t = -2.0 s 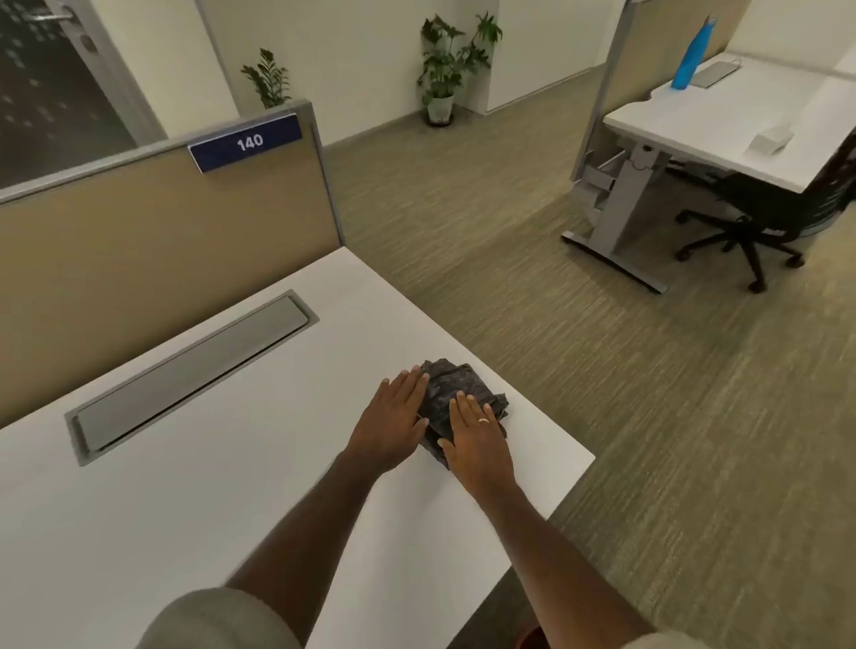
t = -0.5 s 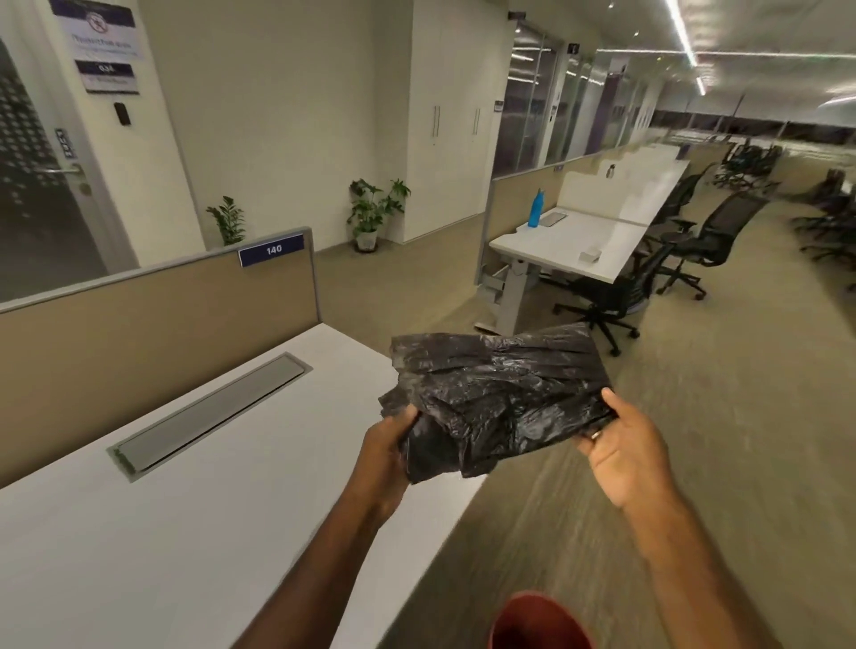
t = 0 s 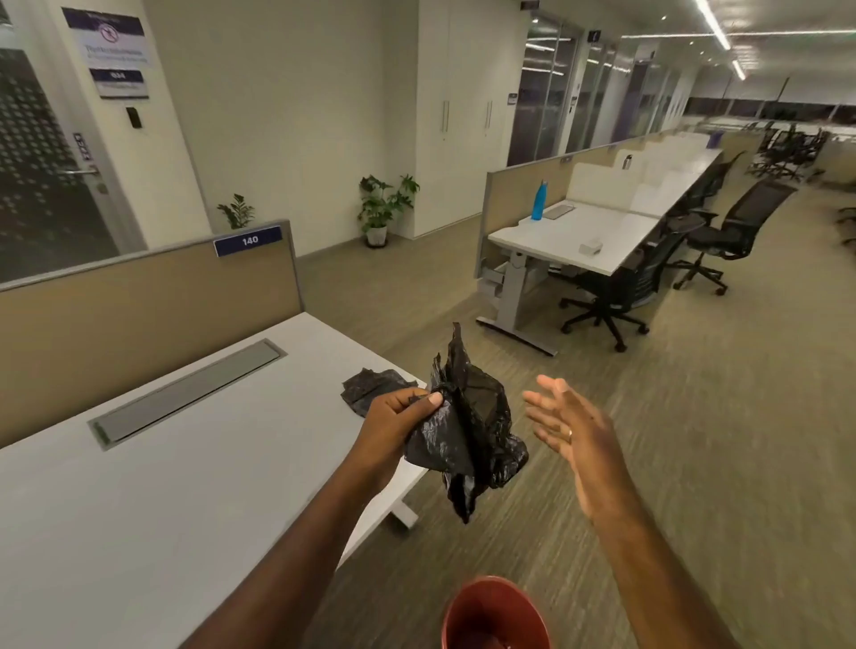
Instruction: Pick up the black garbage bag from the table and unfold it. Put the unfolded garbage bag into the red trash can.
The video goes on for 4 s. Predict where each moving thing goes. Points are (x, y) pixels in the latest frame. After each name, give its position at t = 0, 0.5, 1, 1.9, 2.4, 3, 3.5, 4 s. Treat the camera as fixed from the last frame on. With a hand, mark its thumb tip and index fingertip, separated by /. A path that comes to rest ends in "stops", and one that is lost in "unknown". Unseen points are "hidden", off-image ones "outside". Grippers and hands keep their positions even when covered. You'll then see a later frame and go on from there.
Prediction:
black garbage bag: (468, 428) (494, 463) (478, 511) (504, 564) (499, 624) (484, 634) (479, 631) (495, 635)
red trash can: (495, 620) (495, 620) (495, 620) (495, 620) (495, 620) (495, 620) (495, 620) outside
left hand: (439, 396)/(445, 412) (433, 446)/(440, 452) (376, 520)/(385, 501) (493, 531)/(488, 539) (500, 591)/(491, 593) (486, 575)/(476, 586) (457, 587)/(451, 594) (452, 599)/(452, 617)
right hand: (551, 386)/(533, 380) (544, 431)/(542, 436) (564, 431)/(549, 417) (553, 516)/(541, 510) (545, 587)/(538, 586) (545, 618)/(546, 630) (536, 635)/(531, 639) outside

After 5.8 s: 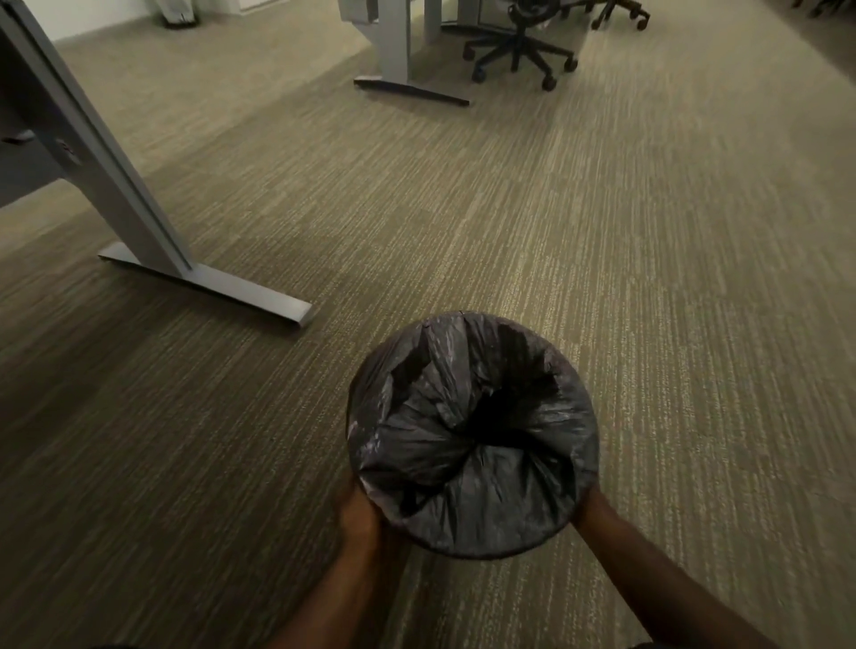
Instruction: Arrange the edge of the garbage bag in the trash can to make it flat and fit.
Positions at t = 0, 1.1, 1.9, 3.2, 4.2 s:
black garbage bag: (472, 435) (466, 404) (467, 419) (344, 293) (313, 299)
red trash can: hidden (396, 337) hidden (352, 371) (331, 380)
left hand: (367, 465)/(386, 457) (452, 528)/(449, 518) (407, 336)/(401, 325) (253, 286)/(247, 312) (188, 277)/(205, 317)
right hand: (564, 450)/(548, 449) (456, 431)/(458, 424) (478, 463)/(477, 443) (429, 284)/(432, 277) (402, 250)/(410, 272)

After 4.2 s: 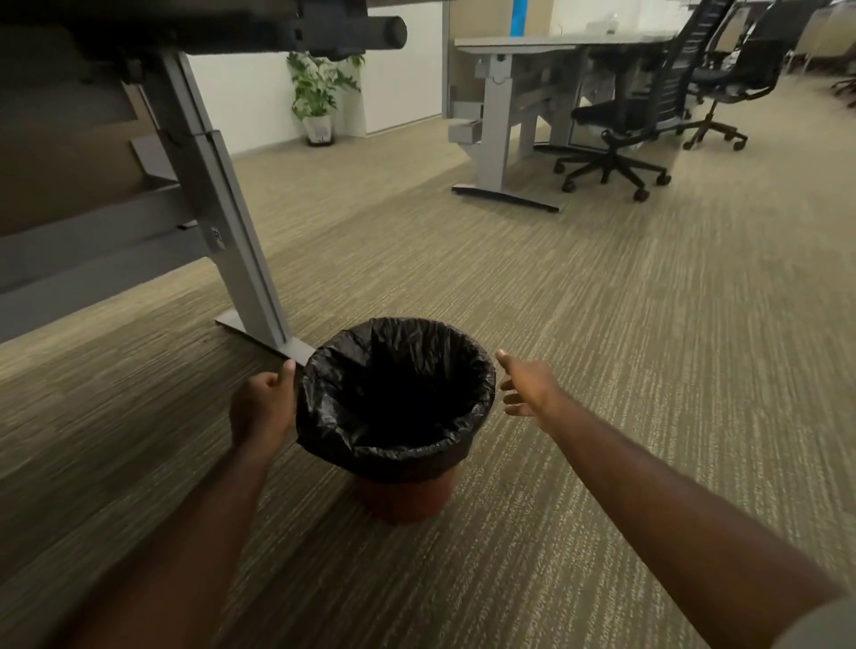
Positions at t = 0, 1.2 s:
black garbage bag: (397, 395) (396, 373)
red trash can: (403, 488) (398, 460)
left hand: (288, 360)/(293, 400) (305, 374)/(310, 389)
right hand: (497, 355)/(500, 377) (475, 379)/(481, 368)

